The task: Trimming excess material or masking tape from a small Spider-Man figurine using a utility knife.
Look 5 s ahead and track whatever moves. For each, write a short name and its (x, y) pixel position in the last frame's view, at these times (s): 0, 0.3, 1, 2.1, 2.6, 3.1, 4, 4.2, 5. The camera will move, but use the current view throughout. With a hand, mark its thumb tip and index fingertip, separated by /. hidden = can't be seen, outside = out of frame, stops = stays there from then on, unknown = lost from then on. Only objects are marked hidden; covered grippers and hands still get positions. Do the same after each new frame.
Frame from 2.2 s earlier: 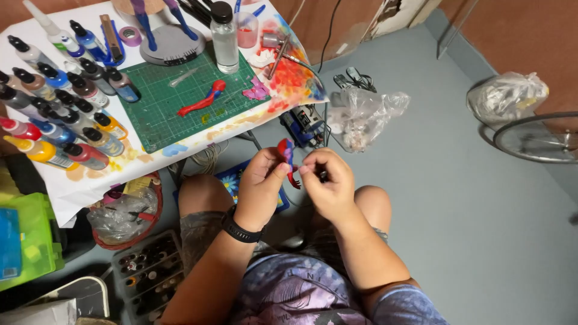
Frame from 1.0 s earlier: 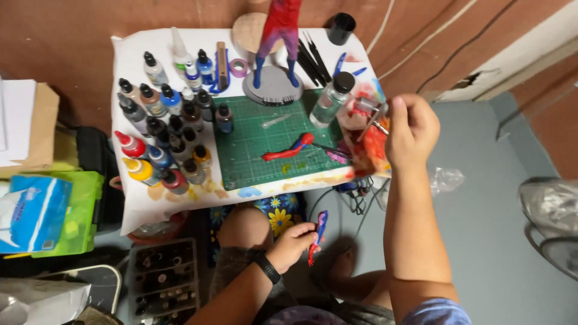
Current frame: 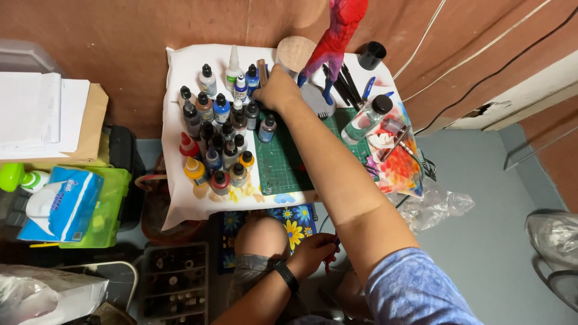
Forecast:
red and blue figurine arm: (331, 251) (330, 250) (370, 249) outside outside outside outside outside outside
blue utility knife: (263, 76) (267, 76) (457, 256) outside outside outside outside outside outside
left hand: (333, 245)/(339, 243) (330, 245)/(337, 242) (372, 250)/(380, 237) outside outside outside outside outside outside
right hand: (255, 95)/(272, 77) (269, 89)/(276, 84) (461, 283)/(453, 258) outside outside outside outside outside outside

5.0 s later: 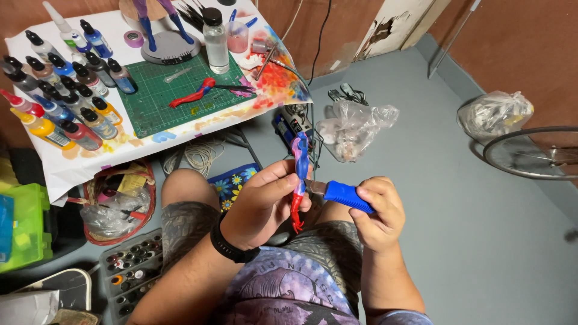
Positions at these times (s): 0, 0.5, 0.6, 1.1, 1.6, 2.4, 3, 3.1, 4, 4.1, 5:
red and blue figurine arm: (300, 179) (301, 178) (301, 178) (303, 182) (304, 185) (303, 177) (303, 170) stops

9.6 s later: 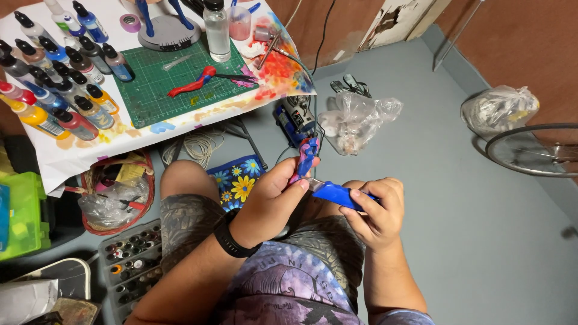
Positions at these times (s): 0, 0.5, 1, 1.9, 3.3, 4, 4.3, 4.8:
blue utility knife: (340, 195) (339, 194) (345, 190) (347, 172) (340, 182) (340, 183) (341, 185) (344, 186)
left hand: (306, 177)/(316, 161) (305, 177)/(317, 162) (302, 183)/(314, 162) (300, 176)/(309, 164) (305, 175)/(310, 151) (306, 176)/(308, 155) (306, 174)/(311, 159) (305, 182)/(306, 163)
right hand: (343, 209)/(351, 191) (344, 208)/(351, 192) (350, 208)/(360, 190) (365, 187)/(357, 170) (347, 185)/(346, 177) (345, 185)/(344, 177) (344, 185)/(344, 178) (348, 187)/(347, 180)

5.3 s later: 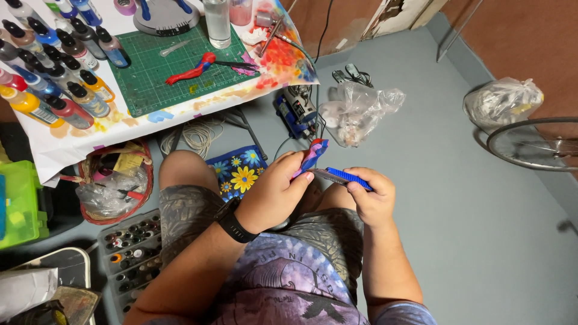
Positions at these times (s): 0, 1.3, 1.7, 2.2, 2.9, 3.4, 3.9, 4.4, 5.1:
red and blue figurine arm: (311, 157) (298, 150) (270, 157) (265, 168) (244, 141) (292, 143) (293, 147) (291, 150) (289, 147)
blue utility knife: (344, 178) (352, 161) (257, 105) (141, 42) (144, 48) stops
left hand: (310, 174)/(312, 157) (297, 166)/(300, 158) (275, 168)/(275, 172) (269, 173)/(271, 165) (247, 145)/(254, 138) (295, 153)/(301, 149) (289, 156)/(292, 154) (290, 154)/(287, 146) (282, 153)/(278, 143)
right hand: (348, 181)/(348, 172) (371, 166)/(360, 156) (271, 118)/(264, 96) (151, 59)/(155, 43) (281, 118)/(278, 107) (316, 139)/(318, 135) (315, 137)/(314, 135) (313, 136)/(314, 142) (312, 136)/(311, 141)

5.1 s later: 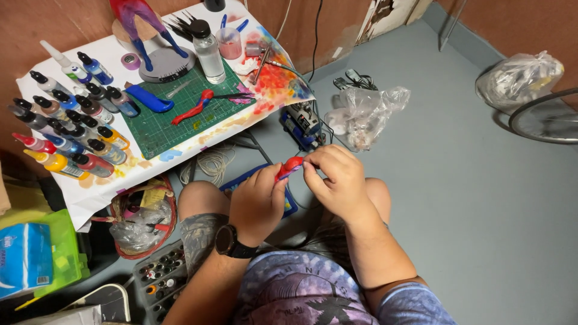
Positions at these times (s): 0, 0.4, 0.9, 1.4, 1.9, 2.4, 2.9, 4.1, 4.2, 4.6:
red and blue figurine arm: (288, 170) (290, 172) (287, 169) (279, 166) (273, 164) (226, 163) (204, 164) (208, 165) (208, 164) (203, 158)
pink masking tape scrap: (299, 167) (301, 168) (297, 161) (286, 165) (285, 174) hidden hidden hidden hidden hidden
left hand: (282, 177)/(278, 168) (285, 180)/(281, 171) (287, 174)/(294, 178) (281, 171)/(292, 168) (275, 169)/(285, 161) (229, 163)/(234, 153) (207, 166)/(211, 156) (211, 166)/(216, 155) (211, 165)/(216, 154) (204, 161)/(208, 147)
right hand: (304, 159)/(305, 164) (307, 160)/(307, 166) (301, 162)/(299, 168) (294, 170)/(291, 175) (294, 172)/(293, 176) (253, 105)/(256, 104) (248, 89)/(247, 89) (246, 83)/(245, 78) (240, 86)/(236, 81) (208, 122)/(198, 121)

